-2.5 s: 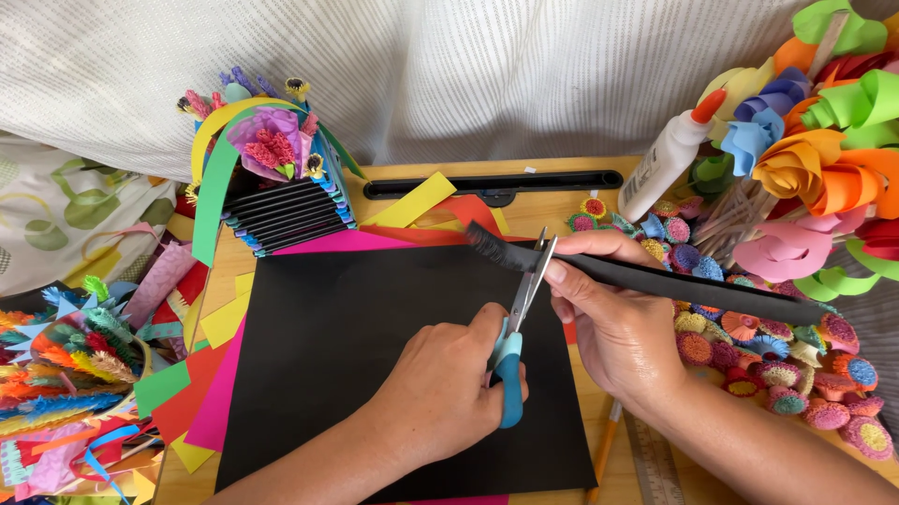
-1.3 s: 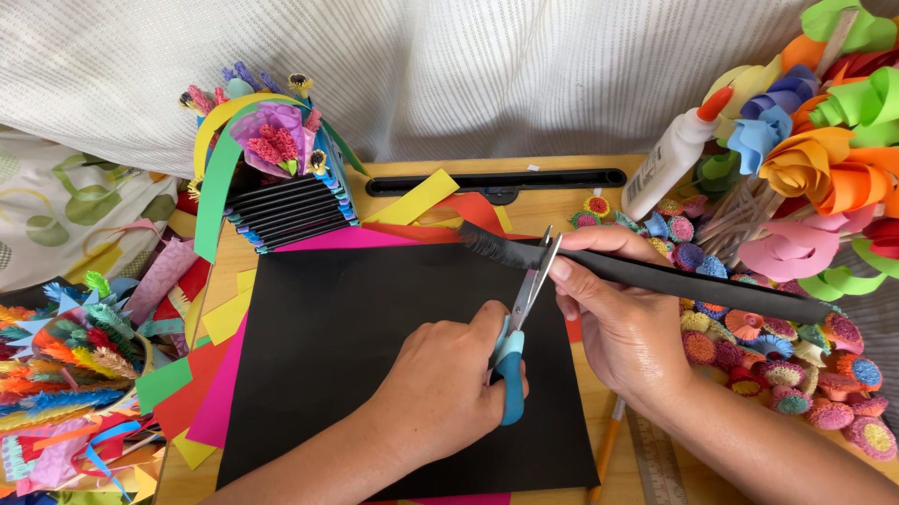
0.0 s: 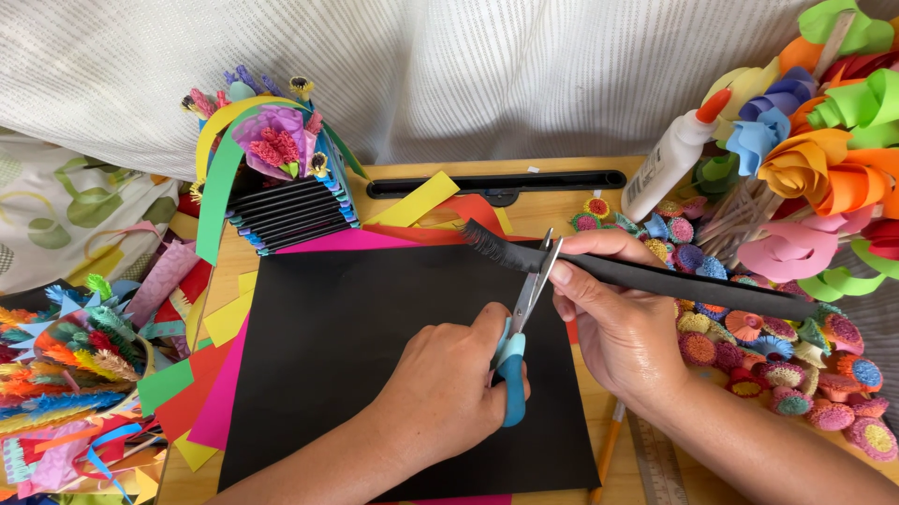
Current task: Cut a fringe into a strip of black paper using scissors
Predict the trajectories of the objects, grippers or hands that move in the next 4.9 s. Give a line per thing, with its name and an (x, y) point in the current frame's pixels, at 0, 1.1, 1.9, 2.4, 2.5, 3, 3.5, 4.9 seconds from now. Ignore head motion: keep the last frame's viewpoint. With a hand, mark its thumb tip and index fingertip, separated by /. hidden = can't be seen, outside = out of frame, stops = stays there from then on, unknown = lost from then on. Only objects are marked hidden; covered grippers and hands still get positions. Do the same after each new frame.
black paper strip: (641, 278) (650, 266) (658, 257) (663, 250) (660, 253) (649, 277) (647, 287) (640, 285)
left hand: (517, 373)/(501, 353) (516, 358)/(500, 287) (518, 354)/(502, 288) (517, 354)/(502, 294) (520, 356)/(504, 299) (527, 362)/(507, 306) (535, 371)/(515, 320) (540, 375)/(518, 326)
right hand: (558, 268)/(566, 251) (588, 247)/(588, 239) (595, 241)/(610, 236) (598, 240)/(604, 218) (596, 243)/(602, 226) (568, 270)/(581, 251) (557, 283)/(576, 266) (555, 283)/(572, 268)

